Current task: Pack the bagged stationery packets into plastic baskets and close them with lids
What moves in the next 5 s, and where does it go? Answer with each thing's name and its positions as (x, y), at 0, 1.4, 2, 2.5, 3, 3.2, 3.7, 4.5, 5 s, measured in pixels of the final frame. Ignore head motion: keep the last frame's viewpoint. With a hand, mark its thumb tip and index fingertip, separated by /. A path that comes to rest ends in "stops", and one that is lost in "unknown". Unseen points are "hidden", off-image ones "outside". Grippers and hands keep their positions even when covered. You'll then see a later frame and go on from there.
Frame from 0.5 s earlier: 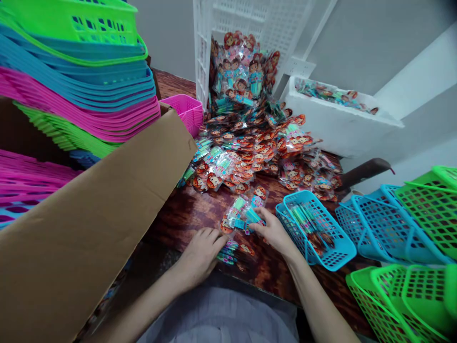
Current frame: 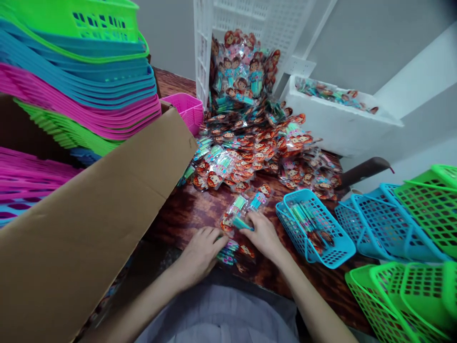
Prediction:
small bunch of teal stationery packets: (238, 205) (230, 209) (242, 209) (226, 235) hidden hidden hidden hidden hidden
left hand: (214, 254)/(232, 240) (207, 259)/(223, 244) (208, 258)/(224, 245) (216, 255)/(226, 243) (213, 257)/(228, 230) (213, 249)/(227, 233) unknown
right hand: (243, 228)/(246, 226) (230, 213)/(231, 213) (246, 219)/(245, 213) (222, 236)/(219, 232) (210, 164)/(212, 153) (238, 160)/(243, 156) unknown

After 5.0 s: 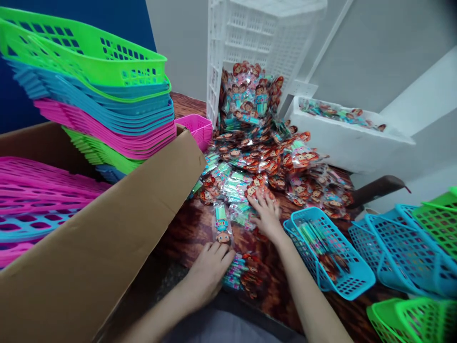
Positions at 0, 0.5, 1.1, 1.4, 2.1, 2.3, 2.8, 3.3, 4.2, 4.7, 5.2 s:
large stack of bagged stationery packets: (238, 272) (238, 276) (237, 275) (238, 276) (238, 276) (237, 278) (236, 278) (236, 278) (237, 282) (239, 276) (238, 277)
small bunch of green pen packets: hidden hidden (241, 217) (240, 218) (236, 221) (237, 223) (243, 242) (244, 253) (242, 257) hidden hidden
bunch of cartoon stationery packets: hidden hidden hidden hidden hidden hidden (243, 220) (243, 220) (243, 220) (239, 225) (241, 239)
right hand: (252, 219)/(247, 198) (242, 207)/(239, 209) (242, 220)/(243, 217) (257, 220)/(260, 220) (246, 230)/(239, 227) (244, 233)/(237, 232) (255, 255)/(242, 237) (267, 258)/(254, 256) (250, 247)/(243, 241) (246, 241)/(242, 239) (244, 249)/(242, 239)

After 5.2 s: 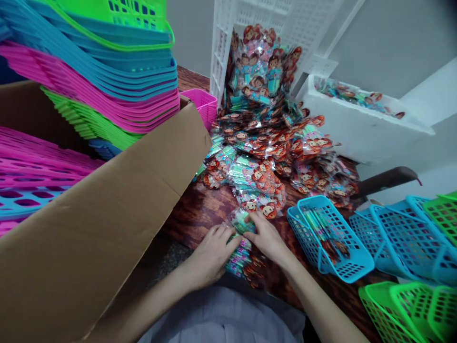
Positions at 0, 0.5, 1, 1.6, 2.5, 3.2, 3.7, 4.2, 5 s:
bunch of cartoon stationery packets: (244, 223) (245, 225) (256, 218) (269, 218) (266, 215) (267, 208) (241, 169) (237, 177) hidden
right hand: (247, 232)/(246, 223) (249, 233)/(247, 227) (257, 225)/(257, 219) (276, 214)/(269, 208) (274, 209)/(263, 200) (271, 201)/(268, 187) (243, 176)/(240, 170) (242, 188)/(236, 180) (241, 200)/(235, 195)

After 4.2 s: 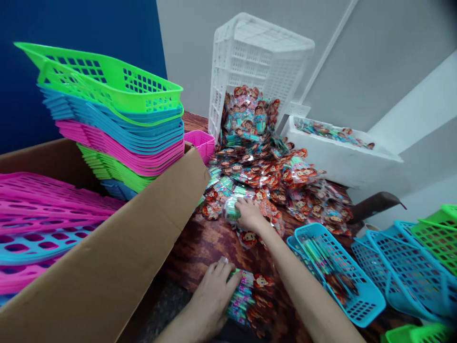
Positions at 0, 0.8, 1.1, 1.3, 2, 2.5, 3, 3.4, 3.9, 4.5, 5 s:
large stack of bagged stationery packets: (243, 297) (244, 297) (244, 299) (243, 299) (244, 299) (243, 297) (247, 296) (248, 309) (256, 294) (359, 271) (352, 268)
small bunch of green pen packets: hidden (233, 225) (243, 253) (244, 257) (274, 252) (274, 251) (252, 235) hidden hidden hidden hidden
left hand: (223, 312)/(243, 276) (222, 312)/(243, 276) (221, 311)/(243, 277) (221, 310)/(243, 277) (219, 309)/(244, 275) (220, 307)/(243, 275) (226, 304)/(245, 275) (222, 295)/(253, 267) (239, 301)/(256, 278) (385, 285)/(368, 271) (363, 264)/(360, 257)
right hand: (240, 218)/(234, 210) (240, 231)/(234, 227) (255, 262)/(239, 238) (254, 265)/(241, 241) (280, 243)/(271, 241) (278, 243)/(268, 242) (257, 243)/(252, 229) (247, 280)/(243, 272) (287, 270)/(277, 261) (389, 282)/(371, 251) (372, 264)/(361, 242)

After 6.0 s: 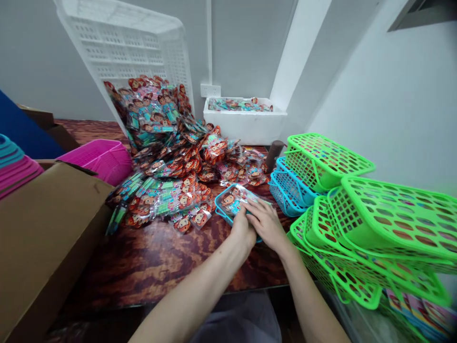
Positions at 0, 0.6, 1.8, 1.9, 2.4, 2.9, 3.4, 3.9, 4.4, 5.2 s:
large stack of bagged stationery packets: (241, 205) (246, 215) (245, 218) (245, 220) (248, 221) (241, 216) (245, 215) (250, 213) stops
thin bundle of bagged stationery packets: hidden hidden hidden hidden hidden hidden hidden hidden (174, 232) (175, 251)
left hand: (245, 205)/(253, 201) (251, 224)/(257, 212) (251, 220)/(246, 199) (250, 220)/(246, 199) (244, 225)/(245, 201) (232, 226)/(230, 226) (245, 234)/(233, 234) (174, 214)/(171, 189) (166, 236)/(174, 227) (155, 261)/(162, 257)
right hand: (251, 213)/(244, 202) (256, 214)/(249, 203) (252, 217)/(250, 207) (253, 218)/(250, 207) (248, 227)/(245, 211) (247, 228)/(242, 220) (251, 226)/(245, 216) (203, 208)/(197, 200) (178, 231)/(173, 220) (189, 251)/(182, 232)

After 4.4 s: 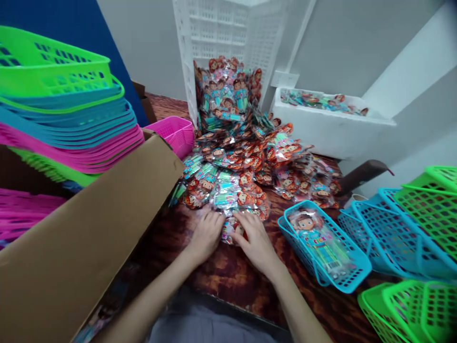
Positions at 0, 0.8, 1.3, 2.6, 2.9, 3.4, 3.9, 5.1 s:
thin bundle of bagged stationery packets: (228, 227) (227, 248) (227, 254) (228, 280) (251, 265) (247, 264) hidden (223, 272)
left hand: (218, 226)/(226, 220) (207, 248)/(213, 247) (216, 257)/(219, 239) (212, 280)/(214, 252) (206, 268)/(206, 248) (221, 272)/(220, 252) (215, 262)/(221, 260) (213, 270)/(216, 273)
right hand: (235, 229)/(231, 215) (240, 254)/(236, 230) (239, 255)/(233, 254) (244, 284)/(236, 279) (254, 262)/(250, 256) (246, 265)/(243, 259) (231, 269)/(223, 271) (235, 236)/(226, 227)

